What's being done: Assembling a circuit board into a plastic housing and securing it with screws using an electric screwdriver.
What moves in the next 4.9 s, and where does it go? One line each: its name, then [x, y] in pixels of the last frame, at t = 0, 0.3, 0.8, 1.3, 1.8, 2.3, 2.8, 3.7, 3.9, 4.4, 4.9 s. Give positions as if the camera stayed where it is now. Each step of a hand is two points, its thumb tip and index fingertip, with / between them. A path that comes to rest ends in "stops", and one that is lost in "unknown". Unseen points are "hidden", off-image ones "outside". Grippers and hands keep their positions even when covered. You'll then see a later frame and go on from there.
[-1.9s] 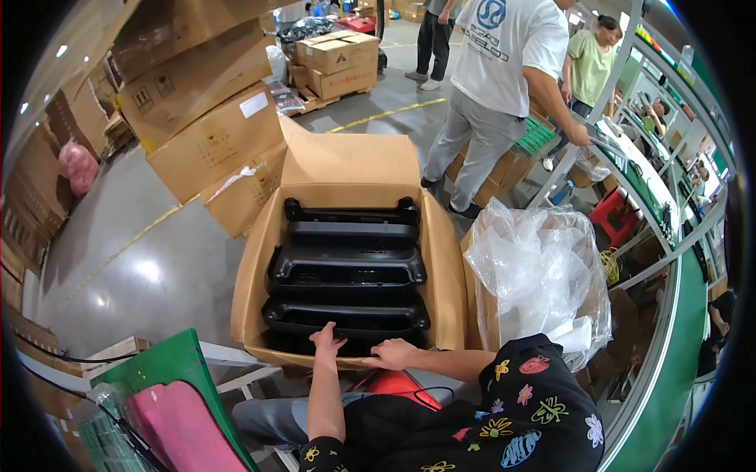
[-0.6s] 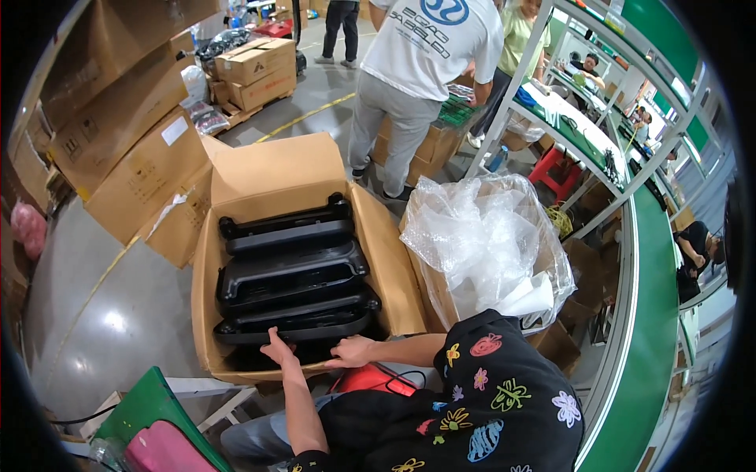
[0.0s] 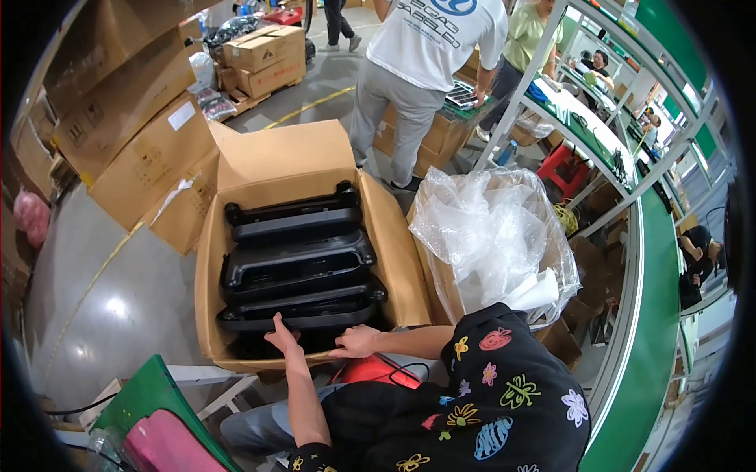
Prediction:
black plastic housing: [301, 313] [301, 313] [304, 315] [304, 314] [304, 314] [303, 315] [299, 313] [297, 330] [287, 318] [261, 274] [188, 296]
left hand: [278, 313]/[274, 325] [278, 312]/[274, 324] [281, 315]/[278, 326] [282, 315]/[275, 326] [283, 315]/[278, 325] [282, 315]/[277, 326] [281, 313]/[277, 326] [293, 332]/[292, 334] [302, 326]/[290, 329] [284, 334]/[271, 325] [250, 387]/[226, 358]
right hand: [332, 355]/[345, 348] [332, 355]/[345, 348] [333, 356]/[348, 349] [333, 355]/[346, 347] [334, 354]/[329, 328] [333, 354]/[330, 329] [332, 349]/[332, 326] [330, 346]/[320, 330] [328, 353]/[318, 340] [350, 422]/[340, 416] [277, 321]/[277, 313]

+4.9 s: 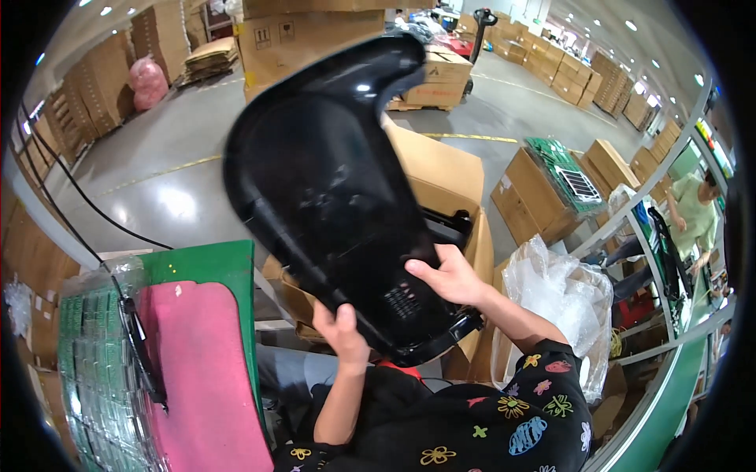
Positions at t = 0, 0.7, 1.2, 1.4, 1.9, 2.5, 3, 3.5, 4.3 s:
black plastic housing: [343, 206] [180, 184] [315, 241] [365, 289] [396, 326] [358, 336] [378, 345] [367, 341] [333, 342]
left hand: [344, 304]/[331, 274] [283, 372]/[305, 379] [327, 378]/[333, 388] [318, 378]/[328, 388] [304, 378]/[323, 390] [280, 394]/[296, 402] [290, 383]/[298, 377] [316, 398]/[270, 371] [311, 457]/[261, 443]
right hand: [407, 263]/[403, 261] [260, 242]/[238, 250] [388, 180]/[362, 184] [424, 219]/[412, 216] [462, 292]/[485, 274] [440, 318]/[454, 287] [457, 345]/[476, 321] [447, 342]/[464, 321] [440, 283]/[444, 251]

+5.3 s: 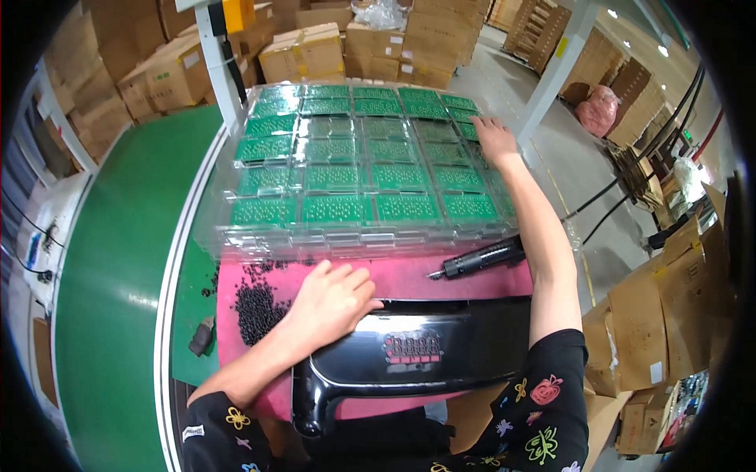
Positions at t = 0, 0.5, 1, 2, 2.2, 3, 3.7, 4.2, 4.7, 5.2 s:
green circuit board: [475, 130] [457, 145] [423, 336] [409, 343] stops
black electric screwdriver: [482, 258] [482, 258] [482, 258] [482, 258] [482, 258] [482, 258] [499, 227] [487, 320] [485, 346] [472, 364]
left hand: [376, 305]/[358, 299] [364, 308]/[352, 286] [380, 365]/[391, 305] [366, 368]/[379, 322] [367, 369]/[380, 321] [367, 368]/[379, 315] [390, 349]/[383, 310] [395, 372]/[395, 348] [376, 333]/[374, 329] [384, 353]/[383, 345]
right hand: [486, 140]/[474, 117] [455, 162]/[474, 100] [464, 325]/[469, 310] [450, 358]/[452, 325] unknown

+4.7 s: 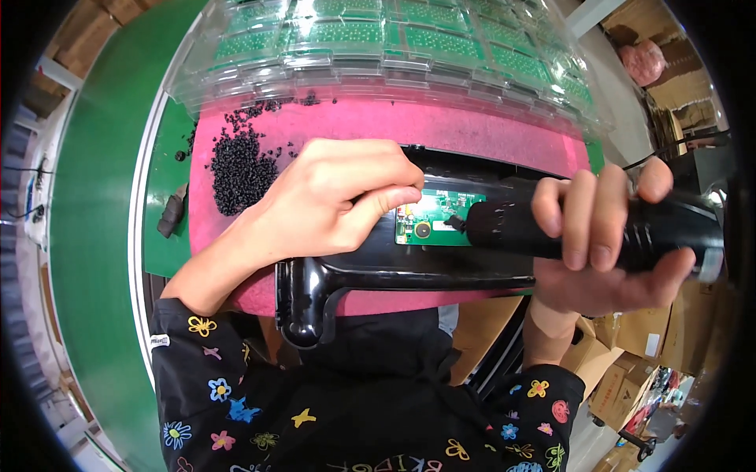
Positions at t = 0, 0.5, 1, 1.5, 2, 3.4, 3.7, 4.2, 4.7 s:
black electric screwdriver: [591, 230] [579, 253] [604, 222] [589, 179] [553, 158] [502, 96] [486, 87] [517, 102] [490, 89]
left hand: [404, 192]/[402, 187] [410, 227]/[409, 214] [416, 218]/[413, 207] [394, 231]/[395, 222] [392, 222]/[386, 215] [385, 215]/[388, 211] [382, 211]/[372, 207] [387, 193]/[380, 199] [371, 178]/[368, 184]
right hand: [691, 275]/[654, 180] [668, 363]/[673, 234] [685, 279]/[655, 191] [546, 185]/[557, 147] [538, 184]/[548, 148] [505, 161]/[518, 137] [502, 167]/[502, 152] [542, 193]/[534, 162] [552, 230]/[527, 160]

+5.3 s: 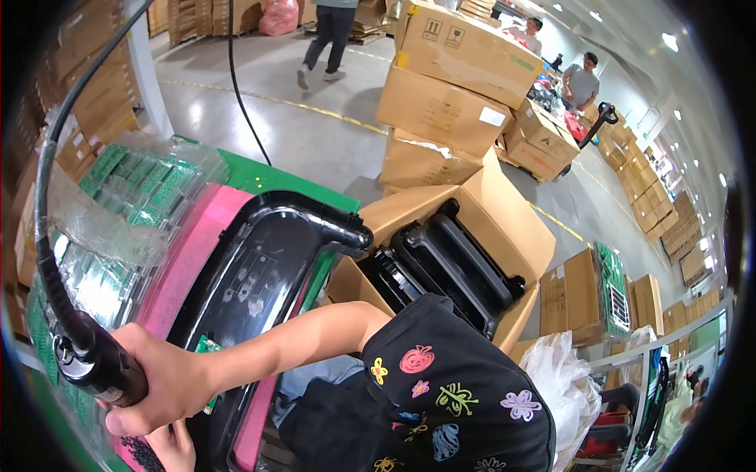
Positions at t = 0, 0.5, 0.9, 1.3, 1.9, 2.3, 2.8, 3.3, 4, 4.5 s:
black electric screwdriver: [104, 363] [90, 360] [89, 361] [108, 352] [189, 255] [183, 280] [160, 281] [193, 314] [197, 328] [205, 333]
left hand: [174, 408]/[177, 410] [173, 404]/[177, 411] [170, 401]/[173, 404] [176, 403]/[177, 407] [185, 393]/[180, 391] [183, 395]/[178, 390] [183, 391]/[179, 387] [192, 396]/[179, 391] [176, 388]/[174, 396] [206, 401]/[192, 396]
right hand: [122, 427]/[110, 397] [115, 421]/[114, 396] [116, 416]/[114, 384] [115, 413]/[119, 386] [123, 362]/[116, 343] [127, 364]/[123, 354] [126, 400]/[123, 376] [130, 362]/[105, 365] [145, 441]/[143, 399] [168, 416]/[123, 385]

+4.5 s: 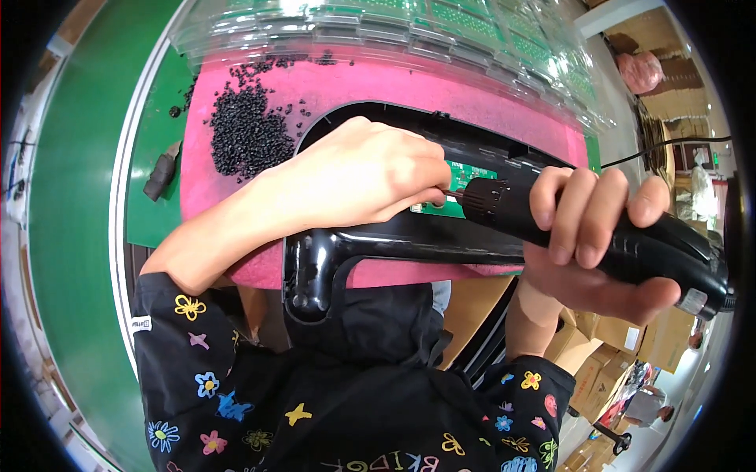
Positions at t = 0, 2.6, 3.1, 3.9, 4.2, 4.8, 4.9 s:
black electric screwdriver: [591, 234] [574, 124] stops
black plastic housing: [575, 341] [575, 341] [475, 317] [556, 365] [599, 360] [477, 208] [478, 199]
right hand: [669, 331]/[650, 211] [594, 353]/[606, 352] [475, 314]/[499, 324] [579, 375]/[570, 374] [651, 381]/[649, 368] [517, 265]/[516, 232] [503, 259]/[507, 222]

